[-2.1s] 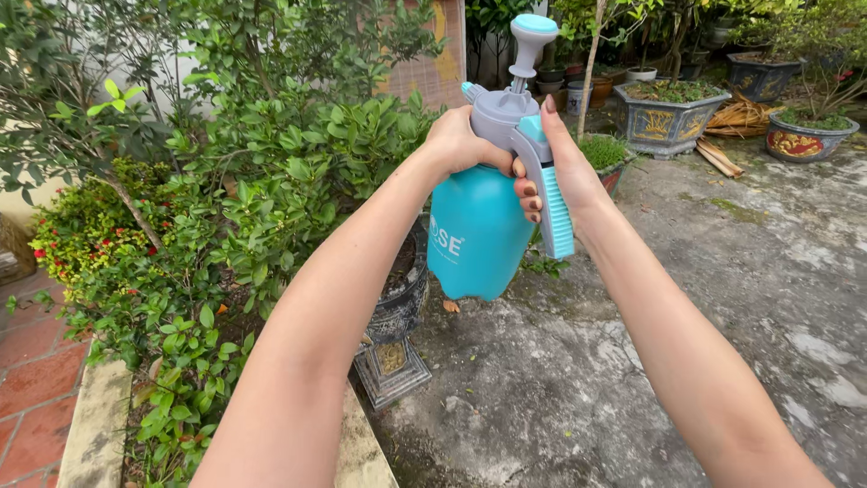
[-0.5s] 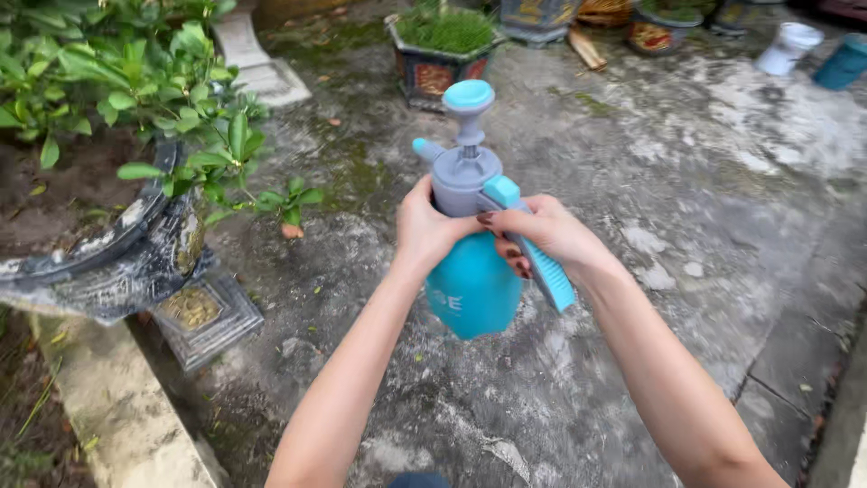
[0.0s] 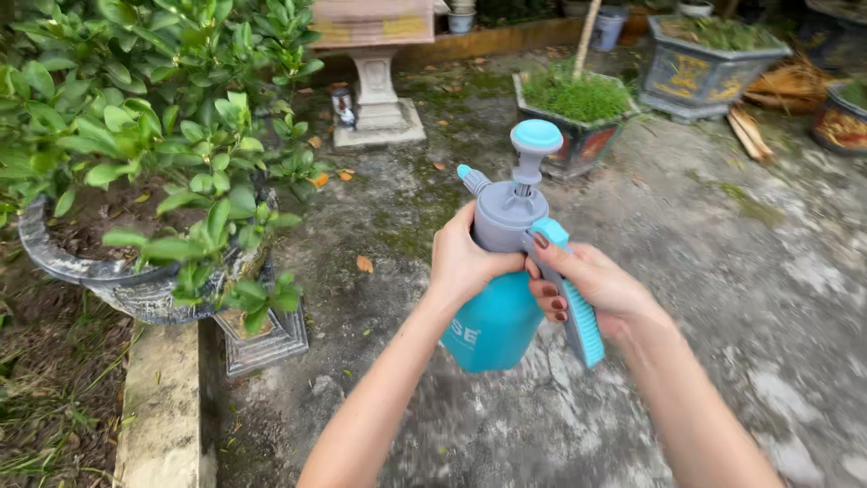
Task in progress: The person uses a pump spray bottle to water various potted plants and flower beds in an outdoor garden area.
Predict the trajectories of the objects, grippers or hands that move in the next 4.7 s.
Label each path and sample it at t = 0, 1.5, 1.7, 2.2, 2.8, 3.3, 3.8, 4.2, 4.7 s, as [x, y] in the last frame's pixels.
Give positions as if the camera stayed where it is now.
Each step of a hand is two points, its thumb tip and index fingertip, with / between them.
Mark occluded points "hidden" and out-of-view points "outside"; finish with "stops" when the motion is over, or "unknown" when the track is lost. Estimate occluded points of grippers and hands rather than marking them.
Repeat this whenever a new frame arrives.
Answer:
turquoise pump spray bottle: [499, 282] [423, 105] [426, 99] [410, 95] [397, 83] [404, 84] [411, 70] [399, 90] [395, 124]
left hand: [527, 266]/[503, 214] [424, 93]/[375, 49] [423, 86]/[384, 59] [360, 153]/[373, 159] [380, 191]/[365, 190] [392, 181]/[365, 181] [388, 168]/[362, 167] [377, 183]/[373, 183] [382, 213]/[382, 210]
right hand: [539, 242]/[538, 275] [451, 38]/[444, 94] [450, 40]/[439, 94] [473, 24]/[455, 77] outside/[463, 59] [479, 21]/[473, 68] outside/[479, 48] [464, 4]/[454, 60] [435, 41]/[434, 90]

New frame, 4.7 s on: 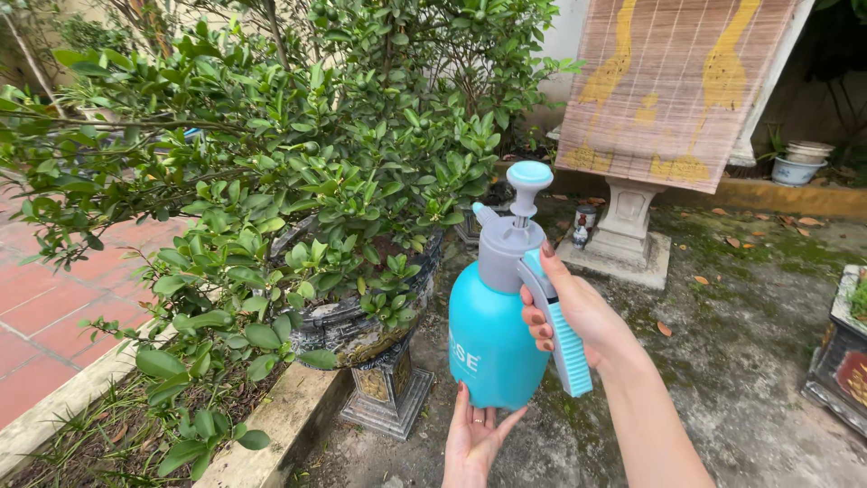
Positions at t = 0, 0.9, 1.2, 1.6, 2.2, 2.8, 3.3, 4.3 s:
turquoise pump spray bottle: [501, 306] [577, 255] [614, 199] [605, 162] [621, 101] [630, 70] [598, 154] [565, 285]
left hand: [461, 387]/[474, 379] [516, 343]/[512, 334] [540, 289]/[523, 286] [534, 252]/[514, 245] [531, 192]/[503, 186] [538, 164]/[510, 164] [535, 236]/[515, 238] [520, 350]/[537, 351]
right hand: [550, 248]/[530, 302] [685, 198]/[654, 253] [765, 131]/[721, 189] [733, 87]/[697, 140] [783, 21]/[727, 85] outside/[740, 40] [708, 75]/[678, 124] [621, 240]/[621, 268]

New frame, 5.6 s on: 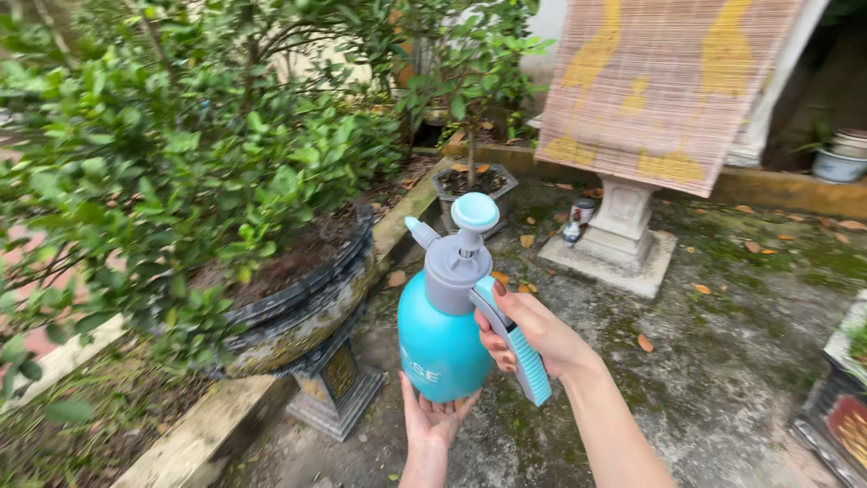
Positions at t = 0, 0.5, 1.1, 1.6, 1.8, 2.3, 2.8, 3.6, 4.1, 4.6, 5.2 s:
turquoise pump spray bottle: [450, 314] [498, 291] [475, 165] [469, 95] [469, 68] [467, 41] [466, 70] [417, 194] [440, 235] [432, 287] [348, 366]
left hand: [399, 373]/[431, 372] [449, 339]/[473, 345] [434, 218]/[444, 220] [426, 142]/[431, 149] [426, 117]/[429, 122] [423, 90]/[425, 94] [426, 128]/[435, 134] [390, 258]/[409, 260] [413, 310]/[431, 301] [415, 371]/[430, 357] [353, 460]/[370, 426]
right hand: [500, 286]/[488, 331] [546, 255]/[535, 292] [520, 110]/[508, 141] [510, 41]/[500, 67] [510, 16]/[502, 40] outside/[504, 15] [511, 8]/[500, 43] [440, 137]/[444, 163] [479, 181]/[483, 207] [474, 224]/[486, 255] [365, 301]/[388, 330]

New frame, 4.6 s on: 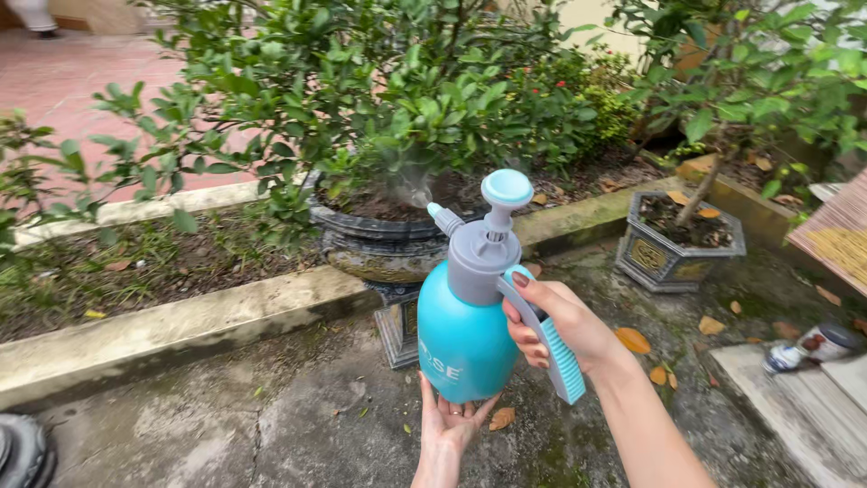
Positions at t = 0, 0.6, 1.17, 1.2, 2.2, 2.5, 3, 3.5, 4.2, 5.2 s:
turquoise pump spray bottle: [470, 309] [338, 324] [248, 273] [249, 263] [394, 235] [413, 329] outside outside hidden hidden
left hand: [419, 371]/[449, 369] [316, 398]/[354, 383] [235, 348]/[274, 336] [232, 337]/[270, 325] [356, 292]/[384, 292] [368, 366]/[395, 365] outside outside unknown
right hand: [524, 276]/[520, 320] [338, 280]/[349, 322] [243, 216]/[247, 269] [245, 201]/[248, 258] [410, 153]/[387, 213] [396, 317]/[399, 340] outside unknown

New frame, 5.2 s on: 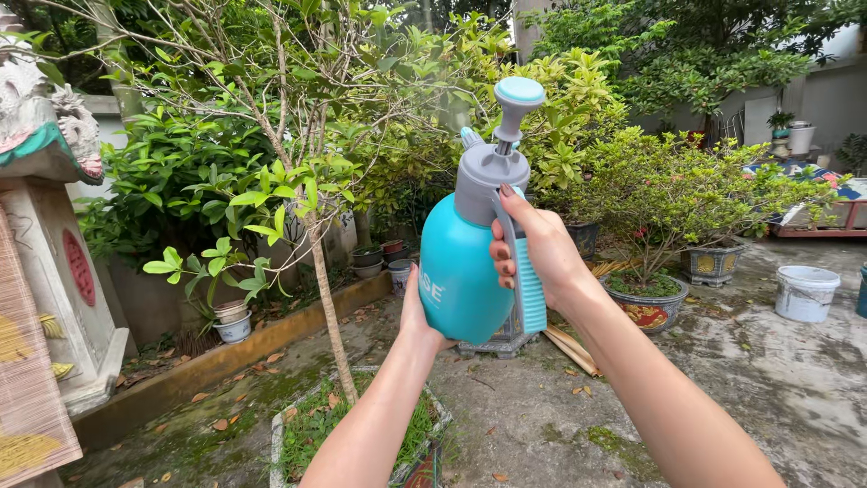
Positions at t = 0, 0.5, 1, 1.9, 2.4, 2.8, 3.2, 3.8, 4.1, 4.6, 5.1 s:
turquoise pump spray bottle: [474, 247] [443, 264] [470, 294] [439, 311] [417, 258] [443, 253] [431, 249] [413, 264] [423, 285] [590, 399] [722, 440]
left hand: [411, 263]/[451, 262] [390, 294]/[439, 280] [409, 323]/[463, 313] [409, 332]/[459, 314] [368, 283]/[403, 260] [393, 275]/[434, 257] [381, 277]/[435, 266] [360, 300]/[410, 293] [372, 317]/[416, 312] [543, 420]/[590, 415] [659, 457]/[689, 465]
right hand: [510, 192]/[503, 234] [460, 209]/[468, 255] [487, 236]/[491, 284] [440, 279]/[458, 319] [425, 214]/[432, 254] [444, 193]/[454, 243] [414, 183]/[435, 223] [417, 194]/[418, 237] [439, 206]/[438, 263] [589, 368]/[583, 378] [738, 404]/[749, 428]

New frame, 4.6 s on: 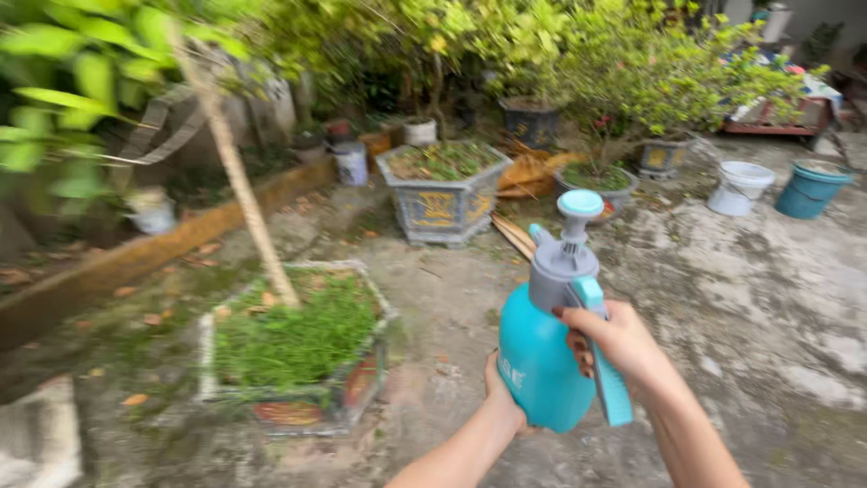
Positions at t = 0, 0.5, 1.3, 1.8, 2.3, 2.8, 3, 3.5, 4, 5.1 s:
turquoise pump spray bottle: [553, 336] [664, 353] [772, 283] [799, 234] [787, 195] [779, 171] [774, 170] [756, 170] [772, 166] [784, 161]
left hand: [496, 348]/[547, 343] [599, 363]/[624, 369] [710, 298]/[730, 323] [745, 252]/[765, 274] [740, 215]/[760, 231] [736, 196]/[755, 201] [735, 193]/[757, 191] [722, 189]/[740, 194] [736, 185]/[758, 189] [796, 126]/[777, 133]
right hand: [563, 314]/[553, 322] [693, 326]/[698, 349] [794, 246]/[792, 257] [822, 197]/[817, 205] [809, 163]/[803, 169] [800, 147]/[795, 152] [793, 144]/[792, 149] [772, 145]/[774, 149] [786, 140]/[786, 145] [790, 149]/[790, 153]

